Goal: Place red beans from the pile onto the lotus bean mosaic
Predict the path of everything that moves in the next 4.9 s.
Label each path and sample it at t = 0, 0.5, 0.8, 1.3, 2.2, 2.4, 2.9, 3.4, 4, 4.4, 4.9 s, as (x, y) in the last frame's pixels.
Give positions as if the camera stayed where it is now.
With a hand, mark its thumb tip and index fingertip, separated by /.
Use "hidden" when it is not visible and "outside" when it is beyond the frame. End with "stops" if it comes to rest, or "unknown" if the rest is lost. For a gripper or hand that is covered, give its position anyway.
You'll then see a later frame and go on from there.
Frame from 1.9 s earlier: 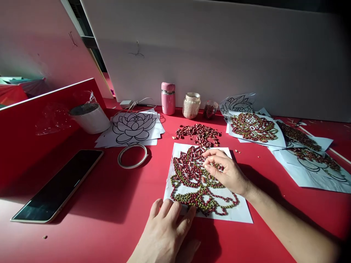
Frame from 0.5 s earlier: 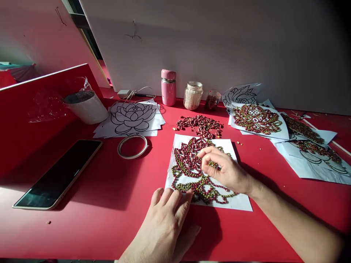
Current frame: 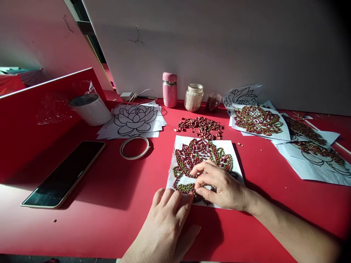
red bean: hidden hidden hidden hidden hidden hidden hidden hidden (212, 126) (201, 178) (195, 195)
left hand: (195, 224)/(198, 201) (199, 227)/(198, 195) (197, 215)/(197, 195) (188, 204)/(196, 196) (194, 220)/(194, 202) (193, 220)/(194, 201) (198, 223)/(197, 194) (198, 224)/(195, 194) (194, 220)/(194, 193) (195, 218)/(195, 201) (194, 219)/(195, 205)
right hand: (199, 187)/(199, 191) (205, 166)/(204, 169) (216, 134)/(214, 133) (210, 128)/(209, 131) (201, 189)/(200, 193) (200, 192)/(197, 197) (204, 180)/(201, 182) (216, 128)/(215, 129) (213, 126)/(213, 131) (203, 177)/(206, 182) (200, 194)/(200, 199)

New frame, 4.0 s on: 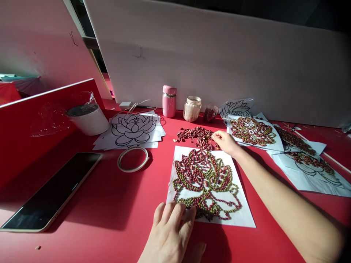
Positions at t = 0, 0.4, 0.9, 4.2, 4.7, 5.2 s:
red bean: (212, 137) (204, 191) (198, 210) hidden hidden hidden
left hand: (197, 239)/(197, 208) (199, 237)/(198, 217) (198, 238)/(198, 221) unknown
right hand: (213, 137)/(213, 141) (205, 190)/(208, 195) (203, 208)/(203, 214) (238, 152)/(237, 153) (219, 139)/(218, 139) (217, 138)/(215, 142)

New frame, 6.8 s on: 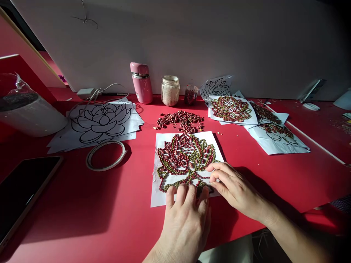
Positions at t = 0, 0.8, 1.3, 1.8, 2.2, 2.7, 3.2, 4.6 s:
red bean: hidden hidden hidden hidden hidden hidden (201, 126) (207, 187)
left hand: (204, 203)/(207, 187) (208, 205)/(206, 197) (214, 208)/(208, 188) (211, 205)/(205, 187) (196, 193)/(204, 186) (203, 196)/(205, 187) (214, 205)/(204, 189) (204, 204)/(206, 192)
right hand: (214, 181)/(213, 185) (210, 185)/(208, 190) (217, 178)/(214, 181) (201, 130)/(198, 129) (191, 124)/(189, 125) (190, 122)/(189, 126) (202, 126)/(203, 130) (218, 188)/(209, 193)

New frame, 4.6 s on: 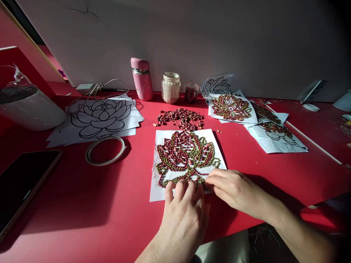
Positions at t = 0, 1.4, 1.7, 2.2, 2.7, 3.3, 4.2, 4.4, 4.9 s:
red bean: hidden hidden hidden hidden hidden hidden (199, 119) (208, 123) (215, 175)
left hand: (202, 200)/(204, 188) (210, 203)/(207, 185) (210, 202)/(207, 185) (211, 203)/(205, 184) (215, 203)/(207, 181) (212, 201)/(202, 184) (211, 198)/(202, 184) (209, 199)/(203, 184) (208, 201)/(206, 193)
right hand: (216, 184)/(207, 189) (214, 177)/(210, 177) (215, 181)/(208, 181) (215, 178)/(209, 177) (203, 130)/(201, 130) (189, 118)/(187, 119) (198, 118)/(200, 124) (209, 121)/(210, 126) (218, 175)/(216, 177)

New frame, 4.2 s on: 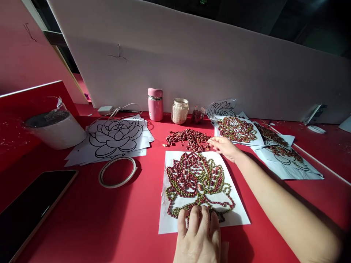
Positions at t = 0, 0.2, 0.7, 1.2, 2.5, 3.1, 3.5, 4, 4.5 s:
red bean: (208, 142) (218, 147) (230, 205) (221, 215) hidden hidden hidden hidden hidden
red bean: hidden hidden hidden hidden hidden (216, 162) (225, 212) hidden hidden
left hand: (227, 233)/(216, 214) (225, 235)/(217, 214) (224, 238)/(221, 226) (219, 236)/(219, 241) (232, 239)/(220, 218) (230, 245)/(222, 216) (230, 242)/(220, 215) (230, 243)/(222, 216) (227, 235)/(220, 215)
right hand: (207, 141)/(209, 146) (220, 145)/(219, 149) (233, 205)/(230, 207) (228, 217)/(221, 220) (201, 143)/(201, 145) (218, 161)/(219, 165) (229, 212)/(228, 216) (232, 209)/(229, 212) (209, 148)/(207, 146)

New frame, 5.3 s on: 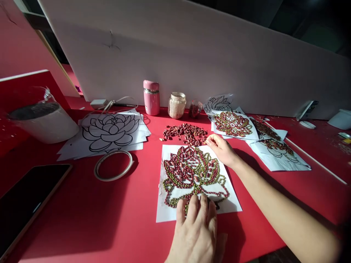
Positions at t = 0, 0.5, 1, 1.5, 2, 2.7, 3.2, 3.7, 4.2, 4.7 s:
red bean: (206, 141) (219, 202) hidden hidden hidden hidden hidden hidden hidden hidden
red bean: hidden hidden hidden hidden hidden (199, 130) (222, 181) (230, 191) (227, 193) (226, 193)
left hand: (225, 227)/(214, 205) (219, 225)/(213, 208) (222, 227)/(215, 207) (227, 228)/(216, 206) (211, 209)/(216, 206) (211, 212)/(214, 206) (219, 227)/(217, 233) (230, 245)/(223, 252) (236, 245)/(224, 210) (235, 243)/(223, 209)
right hand: (207, 141)/(208, 145) (224, 204)/(223, 207) (228, 200)/(225, 203) (227, 184)/(225, 187) (196, 136)/(195, 138) (200, 130)/(201, 134) (226, 180)/(226, 184) (234, 193)/(233, 196) (233, 196)/(233, 199) (231, 196)/(231, 199)

